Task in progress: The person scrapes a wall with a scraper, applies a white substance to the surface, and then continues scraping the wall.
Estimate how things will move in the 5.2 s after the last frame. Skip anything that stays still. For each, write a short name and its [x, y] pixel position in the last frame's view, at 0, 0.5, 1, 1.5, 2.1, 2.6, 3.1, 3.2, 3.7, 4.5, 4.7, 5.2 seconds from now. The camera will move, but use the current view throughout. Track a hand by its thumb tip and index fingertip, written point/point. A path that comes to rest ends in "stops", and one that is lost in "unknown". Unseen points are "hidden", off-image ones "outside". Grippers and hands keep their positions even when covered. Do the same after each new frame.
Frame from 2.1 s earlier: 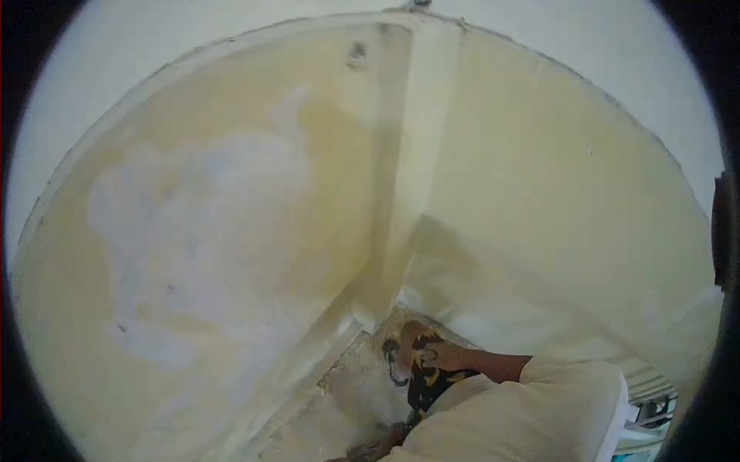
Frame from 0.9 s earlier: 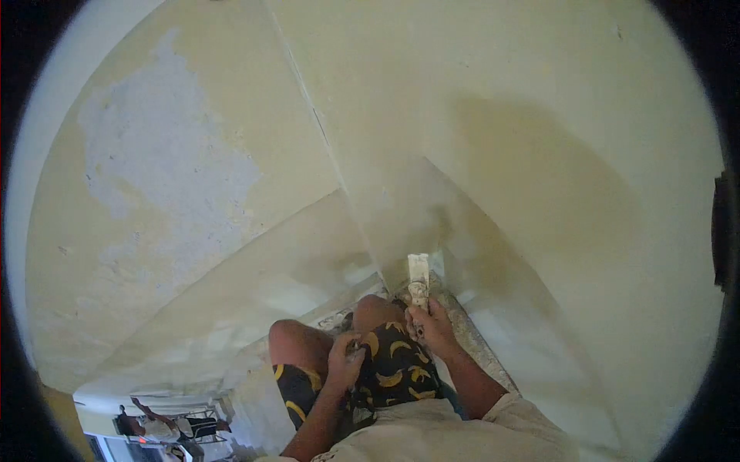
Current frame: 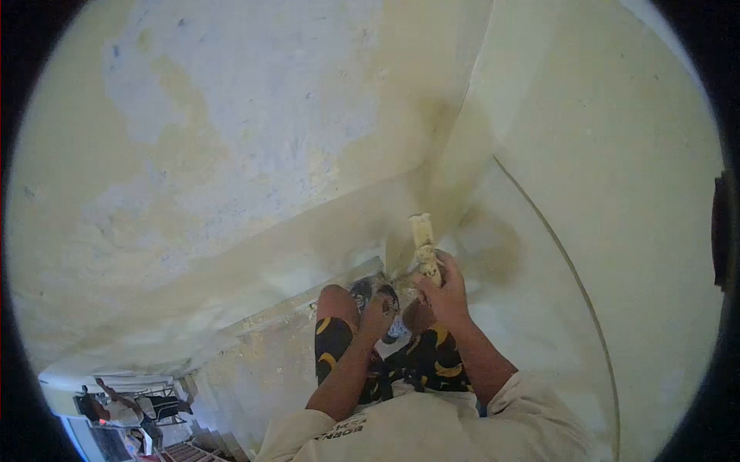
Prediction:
paint-crusted scraper: [425, 249] [417, 252] [424, 246] [408, 252] [362, 187] [368, 178] [372, 182] [370, 173] [369, 178] [358, 112] [363, 99] [390, 78]
left hand: [392, 311]/[388, 301] [390, 276]/[383, 268] [379, 260]/[368, 266] [376, 276]/[380, 262] [365, 178]/[369, 165] [371, 171]/[372, 157] [375, 165]/[372, 157] [375, 164]/[371, 156] [376, 157]/[376, 147] [359, 84]/[361, 70] [366, 78]/[368, 64] [387, 66]/[388, 49]
right hand: [422, 278]/[428, 261] [408, 272]/[419, 254] [420, 266]/[430, 251] [410, 278]/[416, 252] [358, 197]/[366, 174] [362, 193]/[371, 170] [365, 192]/[373, 169] [364, 190]/[372, 167] [366, 183]/[374, 163] [352, 122]/[363, 91] [354, 115]/[366, 82] [380, 94]/[392, 70]

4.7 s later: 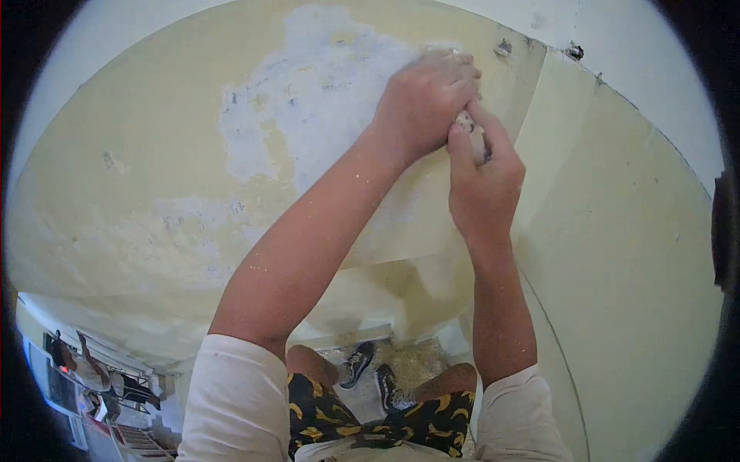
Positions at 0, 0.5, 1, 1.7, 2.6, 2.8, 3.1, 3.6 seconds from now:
paint-crusted scraper: [465, 119] [491, 108] [490, 111] [492, 93] [473, 97] [452, 103] [442, 84] [453, 86]
left hand: [470, 101]/[475, 87] [489, 98]/[493, 81] [492, 93]/[495, 79] [492, 80]/[492, 67] [399, 10]/[386, 0] [398, 7]/[382, 1] [400, 9]/[385, 1] [392, 26]/[377, 12]
right hand: [458, 126]/[473, 101] [484, 117]/[495, 101] [486, 114]/[494, 98] [485, 104]/[496, 84] [457, 112]/[472, 81] [439, 104]/[454, 73] [435, 90]/[443, 66] [451, 79]/[458, 61]

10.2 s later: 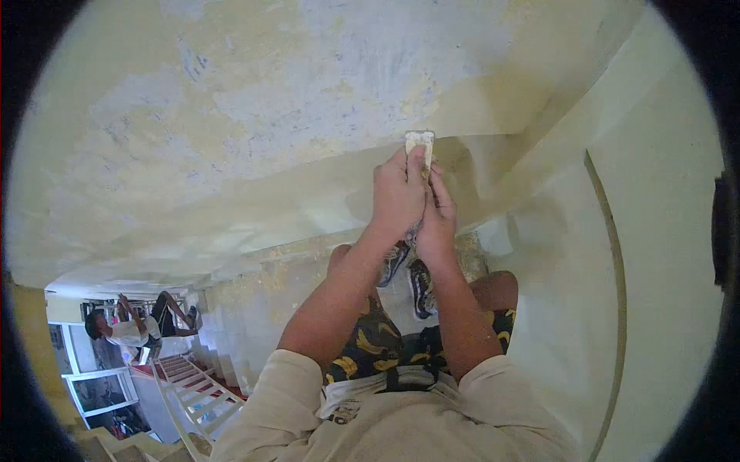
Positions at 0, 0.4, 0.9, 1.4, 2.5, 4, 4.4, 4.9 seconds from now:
paint-crusted scraper: [421, 169] [430, 168] [441, 152] [463, 147] [467, 151] [504, 127] [497, 135] [509, 113]
left hand: [417, 148]/[426, 162] [425, 147]/[431, 161] [439, 133]/[435, 148] [463, 126]/[461, 142] [465, 130]/[468, 143] [510, 105]/[504, 125] [506, 112]/[499, 137] [510, 88]/[504, 113]
right hand: [424, 181]/[424, 160] [431, 181]/[429, 162] [438, 168]/[437, 149] [461, 166]/[462, 150] [467, 163]/[464, 149] [508, 142]/[504, 123] [502, 146]/[500, 128] [515, 129]/[505, 111]

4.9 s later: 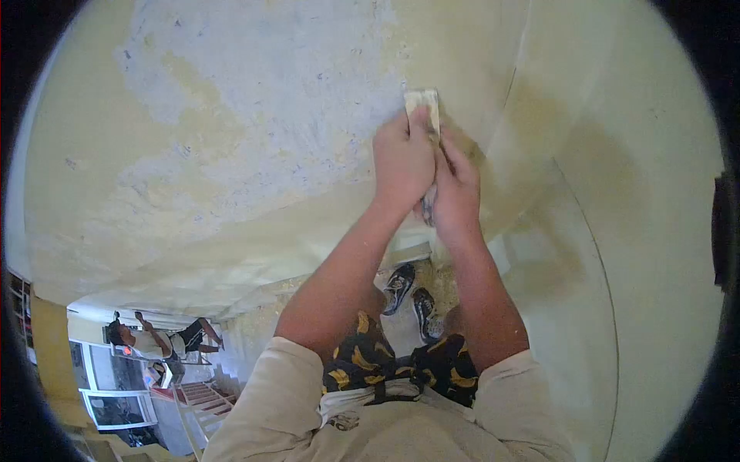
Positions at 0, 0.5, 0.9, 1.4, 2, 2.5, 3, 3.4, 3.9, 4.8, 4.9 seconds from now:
paint-crusted scraper: [427, 134] [445, 218] [422, 207] [426, 230] [449, 219] [417, 187] [418, 187] [417, 186] [419, 181] [424, 183] [425, 185]
left hand: [419, 110]/[427, 134] [415, 327]/[411, 323] [406, 350]/[404, 346] [410, 334]/[403, 334] [414, 242]/[421, 229] [416, 190]/[431, 173] [424, 179]/[430, 167] [427, 180]/[426, 172] [426, 176]/[429, 169] [431, 173]/[437, 161] [428, 172]/[437, 158]
right hand: [430, 148]/[428, 133] [444, 220]/[439, 211] [425, 218]/[419, 209] [429, 250]/[430, 238] [447, 244]/[452, 224] [412, 202]/[418, 186] [411, 201]/[421, 184] [413, 200]/[422, 180] [414, 197]/[422, 179] [423, 192]/[433, 177] [423, 192]/[432, 176]

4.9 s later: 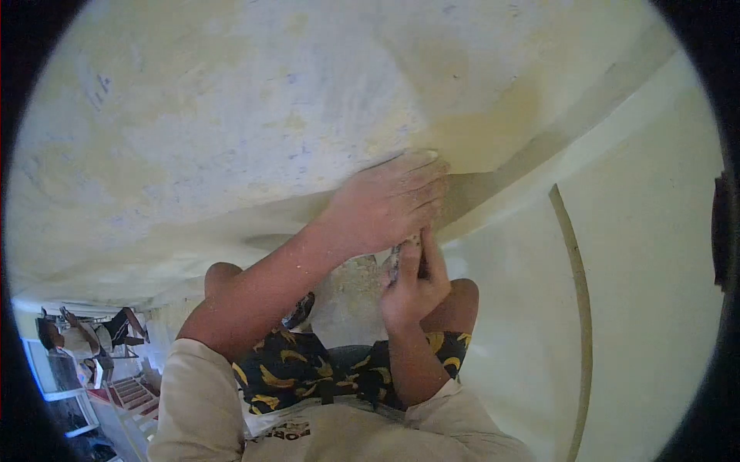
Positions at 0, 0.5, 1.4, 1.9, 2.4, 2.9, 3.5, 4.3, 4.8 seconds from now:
paint-crusted scraper: [412, 232] [417, 233] [418, 228] [420, 220] [480, 156] [458, 163] [599, 54] hidden hidden
left hand: [420, 218]/[435, 203] [421, 219]/[436, 203] [426, 211]/[445, 187] [439, 197]/[462, 172] [341, 273]/[349, 260] [321, 284]/[319, 275] [321, 290]/[316, 284] [326, 288]/[317, 281] [328, 284]/[320, 275]
right hand: [409, 242]/[418, 218] [411, 244]/[423, 220] [413, 239]/[428, 215] [428, 223]/[440, 197] [458, 188]/[480, 154] [452, 173]/[484, 126] [577, 73]/[596, 50] unknown

